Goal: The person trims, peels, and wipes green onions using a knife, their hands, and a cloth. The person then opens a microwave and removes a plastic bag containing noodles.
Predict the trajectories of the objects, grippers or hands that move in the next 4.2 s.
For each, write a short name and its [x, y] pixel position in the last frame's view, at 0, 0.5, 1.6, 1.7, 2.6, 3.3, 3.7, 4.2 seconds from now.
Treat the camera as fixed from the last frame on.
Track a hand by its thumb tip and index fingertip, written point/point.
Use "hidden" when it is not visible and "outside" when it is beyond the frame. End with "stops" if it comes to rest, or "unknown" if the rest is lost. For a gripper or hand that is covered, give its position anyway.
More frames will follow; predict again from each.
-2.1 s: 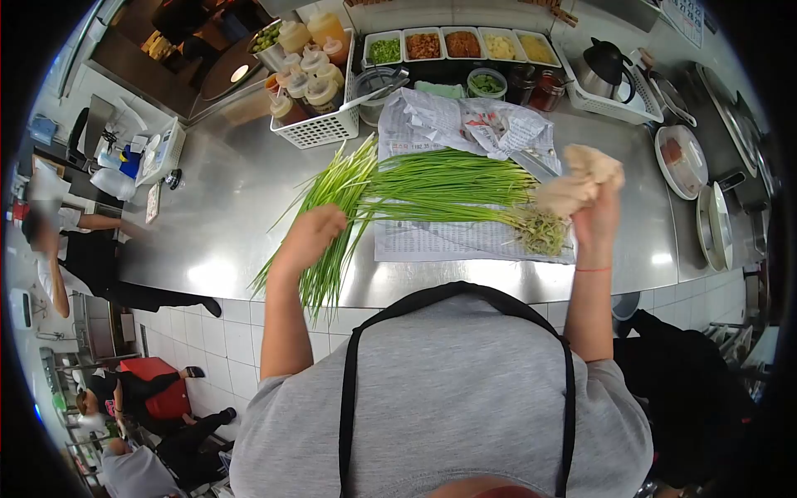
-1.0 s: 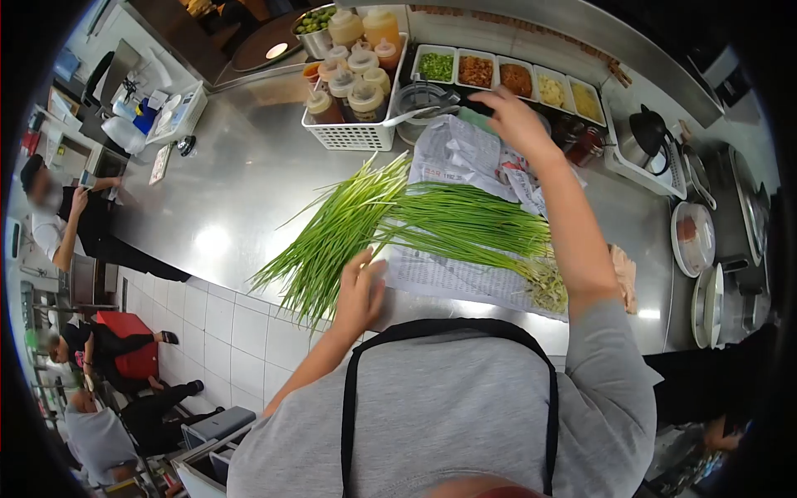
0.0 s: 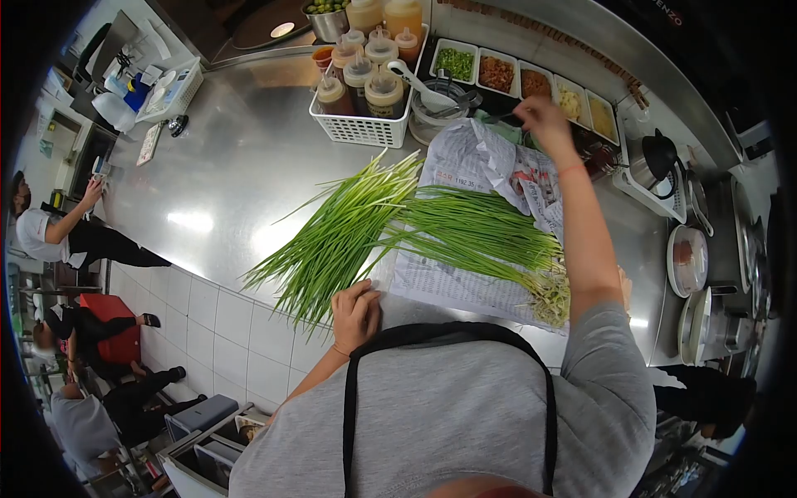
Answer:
metal spoon: [501, 118] [477, 90] hidden hidden hidden hidden hidden hidden
small metal spoon: hidden hidden [451, 111] [454, 108] [501, 126] [509, 78] [466, 68] [449, 60]
right hand: [522, 104]/[525, 104] [513, 77]/[513, 76] [466, 106]/[459, 86] [468, 100]/[460, 85] [505, 118]/[503, 115] [511, 60]/[510, 68] [464, 51]/[465, 50] [451, 40]/[451, 46]

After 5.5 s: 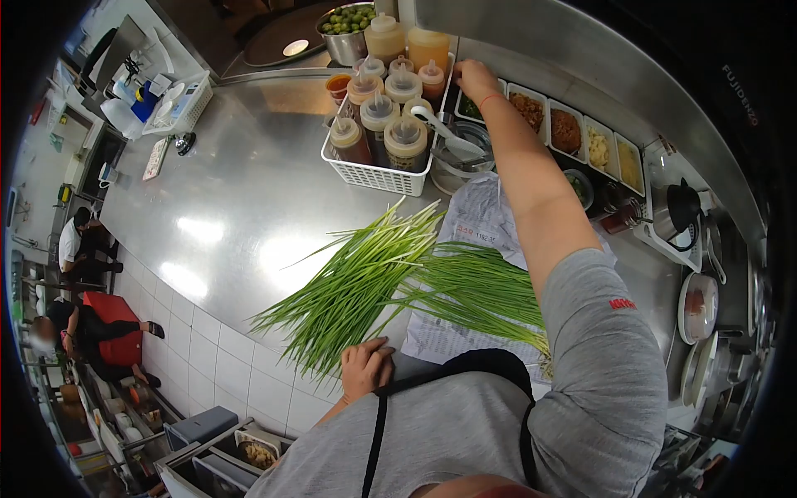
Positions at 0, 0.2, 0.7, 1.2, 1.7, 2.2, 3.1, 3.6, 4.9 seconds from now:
orange-handled knife: hidden hidden [600, 347] [602, 349] [600, 341] [610, 347] [564, 427] [565, 428] [595, 415]
small bunch of green onions: hidden hidden hidden [502, 352] [512, 341] [503, 327] [495, 333] [487, 364] [468, 332]
left hand: [387, 357]/[388, 350] [387, 359]/[389, 351] [390, 361]/[393, 356] [499, 365]/[509, 358] [528, 351]/[533, 343] [531, 333]/[531, 323] [518, 339]/[515, 334] [522, 362]/[519, 359] [488, 326]/[489, 315]
right hand: [459, 79]/[455, 73] [480, 84]/[472, 80] [597, 200]/[601, 171] [594, 363]/[599, 358] [595, 354]/[606, 345] [602, 359]/[612, 349] [555, 442]/[566, 421] [554, 438]/[568, 414] [592, 425]/[598, 403]

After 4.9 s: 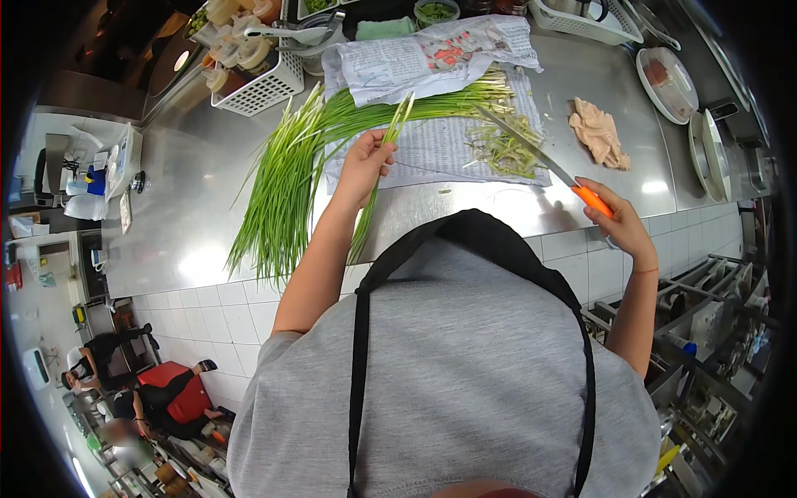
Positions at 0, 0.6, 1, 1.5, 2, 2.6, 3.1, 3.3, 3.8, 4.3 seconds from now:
orange-handled knife: [563, 177] [532, 145] stops
small bunch of green onions: [380, 162] [398, 165] [409, 157] [405, 154] [405, 153] [400, 150] [399, 149] [390, 144] [363, 148] [396, 151]
left hand: [394, 145]/[393, 138] [417, 145]/[419, 137] [443, 153]/[445, 145] [433, 137]/[435, 130] [435, 142]/[435, 129] [441, 140]/[434, 133] [431, 139]/[425, 135] [416, 134]/[415, 137] [382, 128]/[385, 129] [420, 134]/[427, 137]
right hand: [588, 211]/[580, 182] [561, 171]/[547, 141] [466, 130]/[463, 96] [480, 129]/[482, 106] [471, 144]/[471, 133] [458, 137]/[459, 132] [473, 118]/[474, 114] [516, 103]/[518, 99] [471, 139]/[470, 132] [450, 132]/[447, 123]

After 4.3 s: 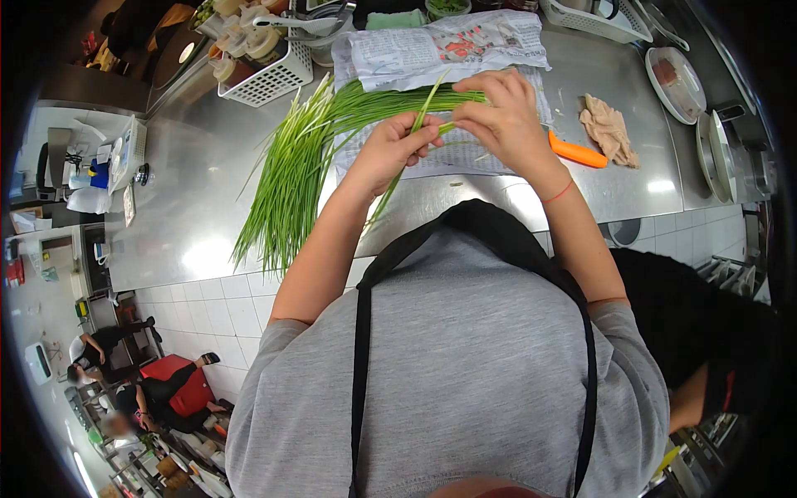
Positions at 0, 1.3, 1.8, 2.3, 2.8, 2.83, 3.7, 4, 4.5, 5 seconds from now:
small bunch of green onions: [410, 142] [403, 140] [409, 137] [415, 133] [414, 134] [415, 134] [401, 133] [408, 131] [383, 128] [394, 125]
left hand: [434, 125]/[441, 129] [419, 128]/[424, 135] [433, 126]/[433, 126] [440, 129]/[439, 128] [440, 131]/[439, 128] [440, 132]/[438, 129] [421, 127]/[414, 125] [430, 125]/[424, 122] [402, 119]/[396, 119] [413, 115]/[412, 121]
right hand: [465, 124]/[463, 115] [503, 110]/[505, 102] [472, 118]/[475, 115] [462, 124]/[462, 117] [461, 127]/[463, 121] [461, 127]/[463, 121] [527, 93]/[530, 91] [465, 117]/[468, 108] [518, 109]/[521, 107] [473, 114]/[476, 106]

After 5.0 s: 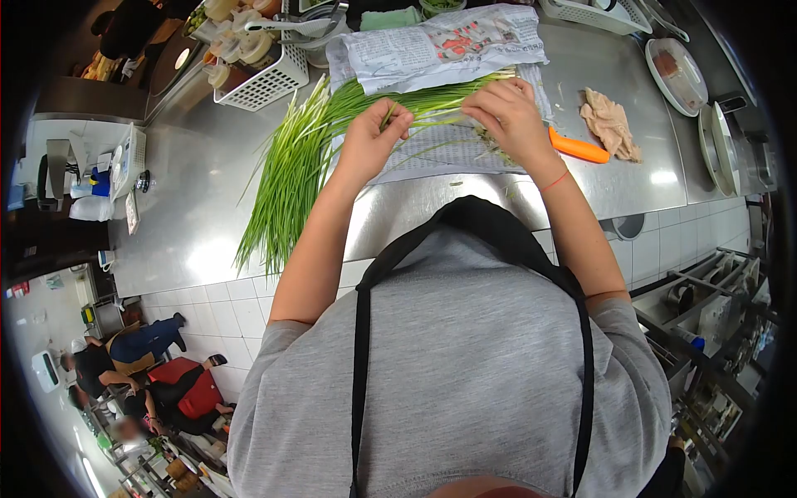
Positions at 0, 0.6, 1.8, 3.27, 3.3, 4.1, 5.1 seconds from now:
beige cloth: [609, 123] [609, 123] [609, 123] [641, 109] [642, 103] [445, 141] [462, 150]
small bunch of green onions: [390, 127] [394, 130] [416, 150] [410, 134] [412, 133] [395, 115] [389, 126]
left hand: [409, 116]/[408, 122] [418, 118]/[414, 124] [432, 119]/[445, 116] [419, 126]/[433, 123] [421, 124]/[436, 122] [411, 109]/[422, 113] [401, 123]/[406, 131]
right hand: [471, 113]/[473, 104] [463, 121]/[465, 114] [463, 111]/[450, 104] [656, 110]/[652, 99] [663, 110]/[655, 93] [450, 144]/[451, 125] [464, 124]/[440, 116]

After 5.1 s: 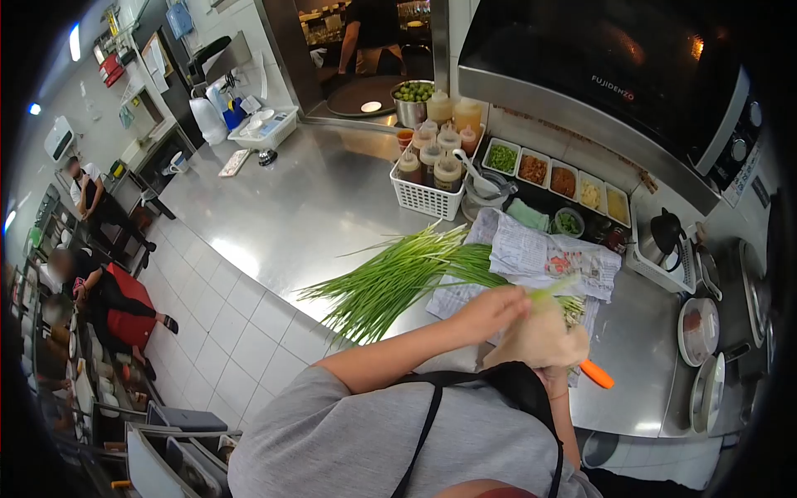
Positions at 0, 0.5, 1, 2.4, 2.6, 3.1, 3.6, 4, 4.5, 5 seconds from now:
beige cloth: [542, 339] [551, 319] [565, 312] [532, 315] [558, 301] [549, 298] [533, 311] [530, 318] [542, 347] [590, 377]
small bunch of green onions: [517, 303] [516, 306] [510, 295] [530, 307] [516, 313] [516, 312] [533, 302] [517, 294] [511, 300] [403, 221]
left hand: [526, 306]/[522, 311] [520, 313]/[514, 319] [511, 308]/[507, 313] [512, 317]/[509, 326] [511, 318]/[505, 329] [516, 319]/[510, 324] [514, 311]/[511, 317] [538, 296]/[542, 274] [493, 232]/[522, 267] [330, 165]/[370, 169]
right hand: [546, 324]/[533, 310] [569, 313]/[557, 298] [578, 312]/[564, 294] [538, 306]/[532, 294] [572, 292]/[562, 279] [553, 295]/[554, 277] [524, 310]/[522, 292] [515, 310]/[506, 302] [532, 341]/[524, 344] [605, 370]/[603, 355]

